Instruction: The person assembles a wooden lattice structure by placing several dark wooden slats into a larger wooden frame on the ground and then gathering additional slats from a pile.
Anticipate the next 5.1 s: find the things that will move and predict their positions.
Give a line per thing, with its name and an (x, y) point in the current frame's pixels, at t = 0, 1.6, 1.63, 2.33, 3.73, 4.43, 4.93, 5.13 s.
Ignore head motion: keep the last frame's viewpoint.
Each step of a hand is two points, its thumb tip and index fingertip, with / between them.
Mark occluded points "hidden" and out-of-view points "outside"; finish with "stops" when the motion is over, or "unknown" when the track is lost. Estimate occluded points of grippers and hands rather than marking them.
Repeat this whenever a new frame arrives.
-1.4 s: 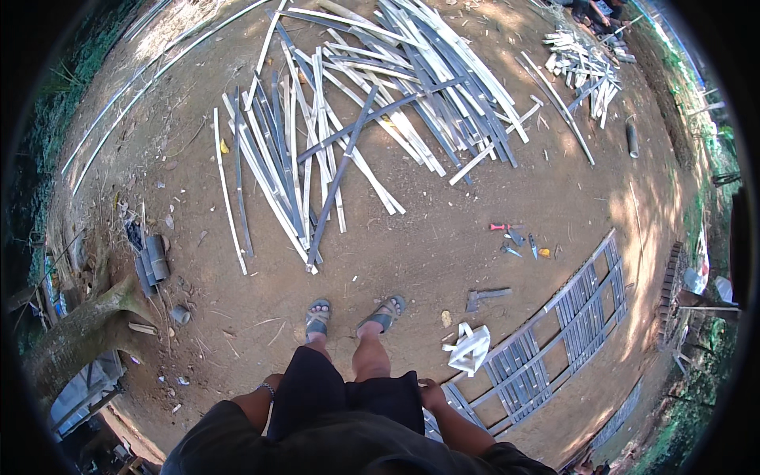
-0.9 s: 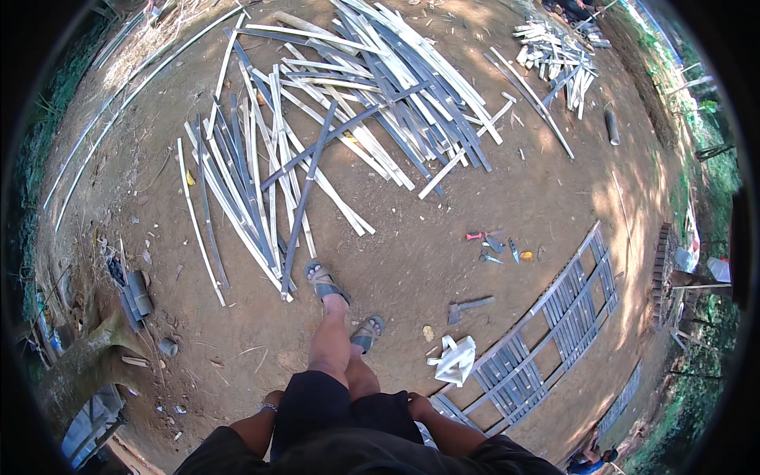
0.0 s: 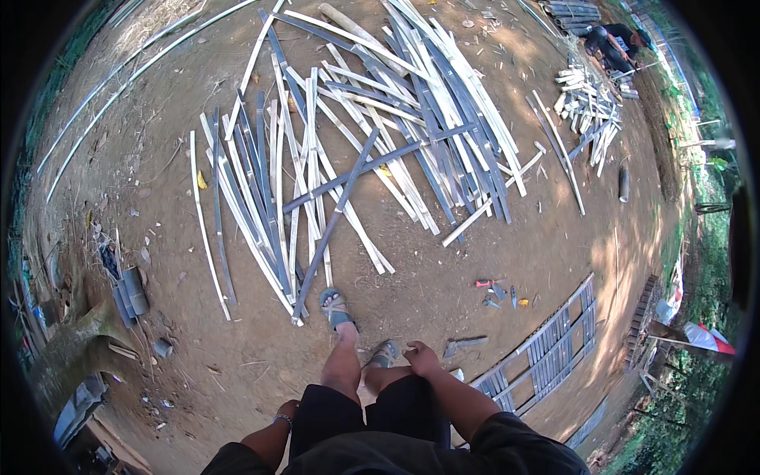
dark bamboo slat: (336, 216) (336, 216) (341, 219) (355, 222) (350, 237) (342, 229) (336, 237) (321, 230)
left hand: (304, 408)/(301, 405) (346, 375)/(349, 373) (344, 375)/(346, 373) (358, 376)/(359, 376) (341, 364)/(343, 360) (358, 363)/(355, 359) (352, 365)/(351, 363) (349, 350)/(347, 351)
right hand: (404, 353)/(411, 345) (320, 279)/(334, 270) (319, 274)/(333, 268) (357, 288)/(360, 285) (356, 264)/(356, 270) (353, 265)/(352, 271) (347, 263)/(346, 269) (333, 277)/(332, 282)

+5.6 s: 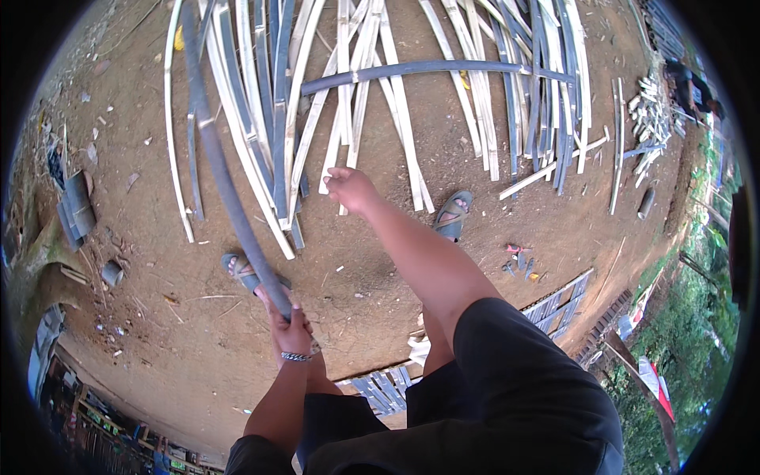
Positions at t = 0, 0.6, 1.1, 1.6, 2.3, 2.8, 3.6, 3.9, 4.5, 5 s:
dark bamboo slat: (216, 160) (217, 173) (218, 165) (239, 165) (296, 123) (326, 112) (313, 125) (296, 154) (297, 131) (300, 129)
dark bamboo slat: (446, 65) (447, 64) (465, 124) (429, 181) (270, 138) (305, 122) (280, 159) (250, 182) (254, 188) (245, 179)
dark bamboo slat with pale underside: (404, 119) (404, 119) (404, 119) (404, 119) (395, 75) (370, 96) (374, 148) (311, 144) (271, 173) (277, 174)
left hand: (295, 303)/(298, 311) (302, 302)/(295, 302) (302, 296)/(302, 303) (304, 323)/(308, 331) (327, 298)/(326, 288) (367, 258)/(369, 251) (344, 296)/(348, 280) (305, 315)/(320, 289) (308, 321)/(308, 288) (306, 344)/(289, 306)
right hand: (324, 181)/(330, 176) (366, 84)/(398, 61) (418, 148)/(427, 147) (375, 313)/(375, 322) (391, 156)/(411, 147) (365, 171)/(371, 167) (374, 265)/(376, 255) (354, 310)/(352, 293) (316, 316)/(319, 287) (328, 313)/(334, 284)

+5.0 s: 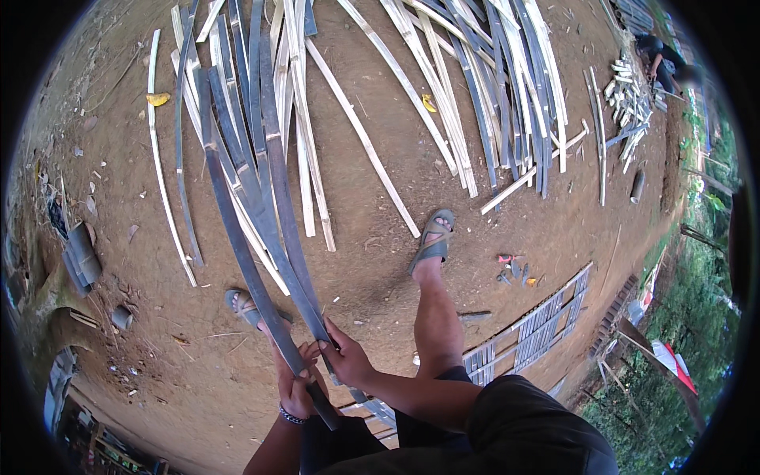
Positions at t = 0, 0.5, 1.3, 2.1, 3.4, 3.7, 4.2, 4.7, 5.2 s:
dark bamboo slat: (279, 178) (275, 162) (267, 151) (263, 158) (273, 157) (280, 181) (121, 261) (136, 294) (145, 279)
dark bamboo slat: (234, 232) (261, 215) (262, 204) (250, 205) (267, 213) (272, 241) (132, 295) (139, 319) (149, 308)
dark bamboo slat with pale underside: (261, 226) (282, 198) (291, 179) (283, 163) hidden hidden hidden hidden hidden
pale bamboo slat: (362, 134) (362, 134) (349, 118) (327, 170) stops
dark bamboo slat with pale underside: (400, 75) (400, 75) (400, 75) (394, 63) (308, 176) (258, 220) (103, 298) (123, 313) (131, 295)
left hand: (305, 372)/(287, 339) (322, 333)/(306, 310) (350, 323)/(351, 318) (331, 324)/(331, 319) (348, 344)/(348, 332) (360, 394)/(358, 374) (244, 376)/(237, 366) (209, 381)/(203, 375) (220, 372)/(216, 367)
right hand: (323, 344)/(327, 316) (330, 337)/(324, 318) (385, 198)/(392, 187) (424, 132)/(435, 119) (345, 326)/(347, 323) (346, 378)/(345, 371) (272, 336)/(271, 312) (276, 271)/(281, 257) (251, 231)/(240, 213)

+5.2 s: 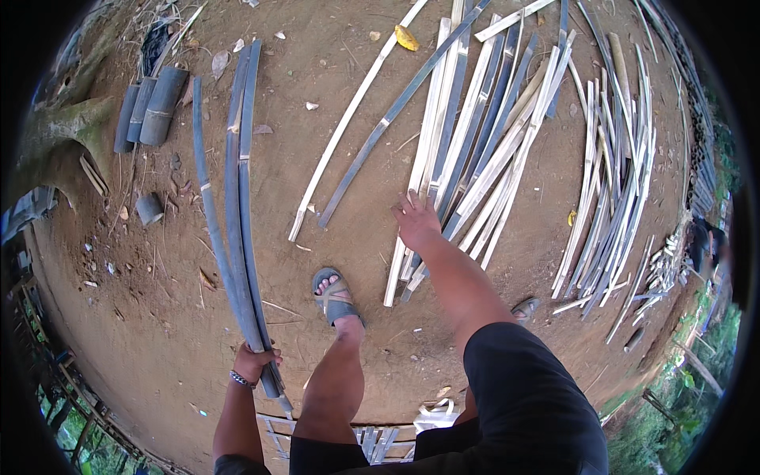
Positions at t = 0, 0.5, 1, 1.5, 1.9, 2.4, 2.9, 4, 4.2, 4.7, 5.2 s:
dark bamboo slat: (233, 196) (232, 199) (229, 202) (228, 201) (279, 192) (331, 190) (324, 186) (299, 186) (294, 183) (300, 183) (319, 188)
dark bamboo slat: (215, 232) (215, 239) (210, 238) (212, 232) (252, 218) (311, 221) (302, 217) (273, 214) (270, 217) (276, 212) (295, 223)
dark bamboo slat with pale underside: (246, 208) (243, 214) (239, 212) (244, 214) (300, 207) (362, 215) (354, 214) (324, 211) (321, 208) (326, 208) (348, 214)
dark bamboo slat with pale underside: (467, 113) (467, 113) (467, 113) (467, 143) (451, 157) (463, 177) (462, 212) (376, 50) stops
dark bamboo slat with pale underside: hidden hidden hidden hidden hidden hidden (478, 158) (440, 168) (436, 164) (440, 177) (450, 197)
left hand: (275, 355)/(268, 345) (274, 354)/(266, 346) (268, 355)/(262, 345) (280, 355)/(273, 345) (319, 369)/(310, 361) (387, 355)/(378, 338) (368, 359)/(359, 349) (334, 354)/(324, 346) (334, 354)/(324, 344) (339, 352)/(330, 342) (365, 353)/(356, 345)
right hand: (399, 229)/(396, 205) (415, 237)/(419, 208) (449, 248)/(448, 221) (449, 227)/(466, 220) (421, 235)/(421, 231) (430, 276)/(424, 278) (406, 355)/(403, 353) (407, 263)/(420, 250) (403, 260)/(418, 251) (402, 268)/(400, 262) (399, 321)/(397, 315)

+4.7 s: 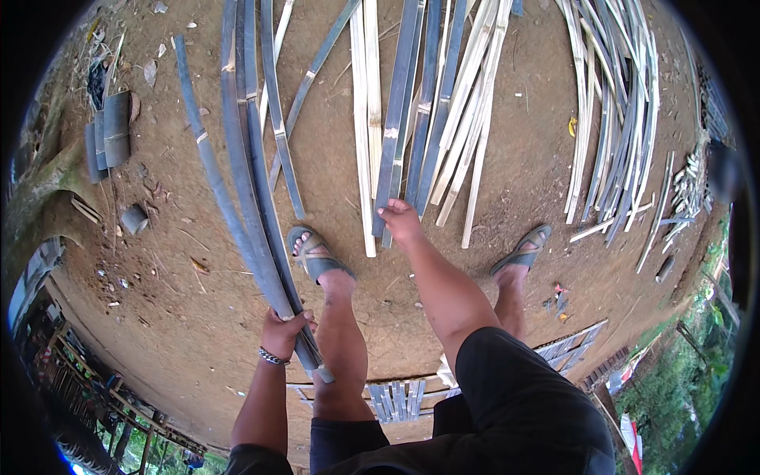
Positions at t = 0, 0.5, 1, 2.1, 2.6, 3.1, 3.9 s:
dark bamboo slat: (235, 148) (251, 148) (264, 163) (258, 168) (258, 155) (256, 133) (255, 152)
dark bamboo slat: (218, 184) (234, 190) (253, 210) (255, 216) (255, 207) (266, 203) (262, 210)
dark bamboo slat with pale underside: (258, 166) (277, 166) (285, 177) hidden hidden hidden hidden
dark bamboo slat with pale underside: (397, 101) (395, 118) (372, 180) (308, 189) (303, 175) (298, 183) (298, 195)
dark bamboo slat: (445, 93) (445, 93) (445, 93) (428, 91) (434, 100) (319, 165) (310, 172)
left hand: (308, 314)/(300, 304) (333, 313)/(323, 304) (363, 362)/(348, 338) (373, 348)/(366, 340) (372, 341)/(363, 329) (376, 339)/(359, 319) (366, 337)/(357, 326)
right hand: (378, 210)/(376, 204) (373, 271)/(371, 264) (381, 400)/(382, 392) (398, 182)/(411, 179) (387, 251)/(387, 246) (394, 372)/(395, 362) (429, 128)/(456, 120)

